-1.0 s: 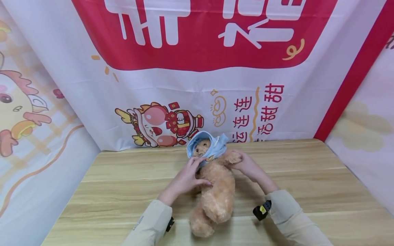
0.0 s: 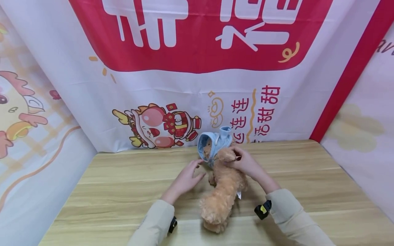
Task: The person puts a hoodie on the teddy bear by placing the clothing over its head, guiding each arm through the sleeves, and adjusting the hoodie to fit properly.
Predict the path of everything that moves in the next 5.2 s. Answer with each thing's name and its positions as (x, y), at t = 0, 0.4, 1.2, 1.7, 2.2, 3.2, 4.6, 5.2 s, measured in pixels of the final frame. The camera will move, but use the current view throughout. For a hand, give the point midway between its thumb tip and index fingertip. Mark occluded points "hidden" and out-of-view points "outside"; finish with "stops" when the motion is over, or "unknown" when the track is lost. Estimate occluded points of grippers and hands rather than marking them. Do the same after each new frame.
brown teddy bear: (227, 178) (224, 176) (210, 173) (209, 169) (207, 173) (215, 183) stops
light blue hoodie: (217, 143) (211, 142) (194, 141) (186, 144) (186, 148) (192, 152) (203, 149) (204, 149)
left hand: (202, 165) (197, 151) (197, 158) (194, 158) (194, 160) (209, 173) (201, 159) (202, 160)
right hand: (221, 156) (222, 157) (215, 168) (215, 163) (207, 167) (207, 152) (209, 162) (211, 151)

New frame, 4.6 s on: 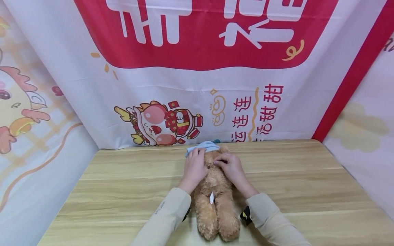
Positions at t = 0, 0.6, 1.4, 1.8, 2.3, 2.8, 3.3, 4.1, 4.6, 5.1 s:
light blue hoodie: (205, 147) (206, 147) (209, 153) (210, 153) (210, 155) (209, 157) (211, 158) stops
right hand: (210, 160) (213, 150) (215, 162) (214, 160) (214, 159) (214, 160) (216, 161) (218, 161) (215, 157) (217, 158)

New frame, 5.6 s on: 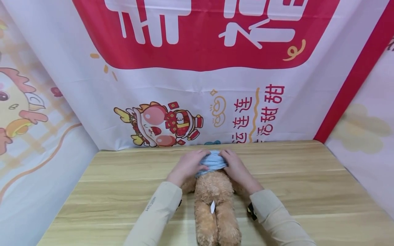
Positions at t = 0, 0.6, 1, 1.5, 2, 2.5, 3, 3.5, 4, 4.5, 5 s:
left hand: (208, 159) (208, 161) (207, 160) (207, 161) (204, 162) (204, 160) (202, 160) (202, 159) (200, 162) (200, 164) (205, 169)
right hand: (219, 161) (219, 160) (216, 161) (216, 163) (217, 165) (215, 155) (210, 154) (214, 152) (215, 149) (217, 164) (221, 164)

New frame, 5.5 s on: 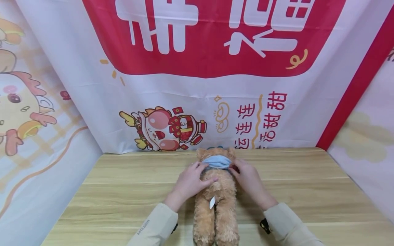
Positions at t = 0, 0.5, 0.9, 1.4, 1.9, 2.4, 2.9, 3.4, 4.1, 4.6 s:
left hand: (210, 171) (207, 172) (210, 173) (209, 170) (211, 171) (216, 172) (215, 175) (209, 178) (205, 184) (206, 180)
right hand: (226, 168) (223, 169) (226, 171) (230, 169) (224, 169) (222, 168) (222, 172) (226, 177) (228, 184) (229, 186)

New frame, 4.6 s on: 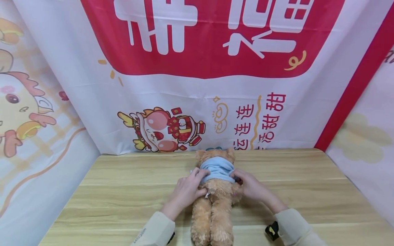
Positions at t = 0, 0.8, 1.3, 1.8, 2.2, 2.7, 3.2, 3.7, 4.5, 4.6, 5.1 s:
brown teddy bear: (215, 190) (219, 187) (220, 188) (219, 188) (219, 189) (218, 188) (218, 188) (221, 187) (222, 190) (222, 190) (223, 187)
left hand: (205, 181) (209, 180) (212, 180) (211, 183) (211, 182) (210, 182) (213, 182) (204, 176) (205, 181) (205, 181) (203, 185)
right hand: (228, 187) (222, 180) (225, 178) (231, 179) (230, 182) (233, 184) (235, 187) (218, 154) (216, 155) (220, 154) (230, 153)

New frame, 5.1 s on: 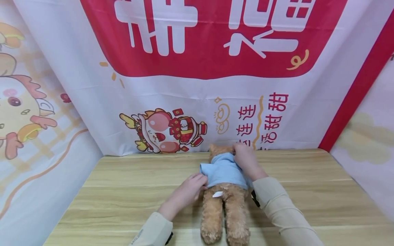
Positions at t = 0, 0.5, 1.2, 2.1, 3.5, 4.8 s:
light blue hoodie: (223, 172) (222, 173) (218, 170) (218, 168) (220, 174) (217, 176)
right hand: (232, 154) (222, 155) (228, 182) (225, 177) (237, 184) (220, 171)

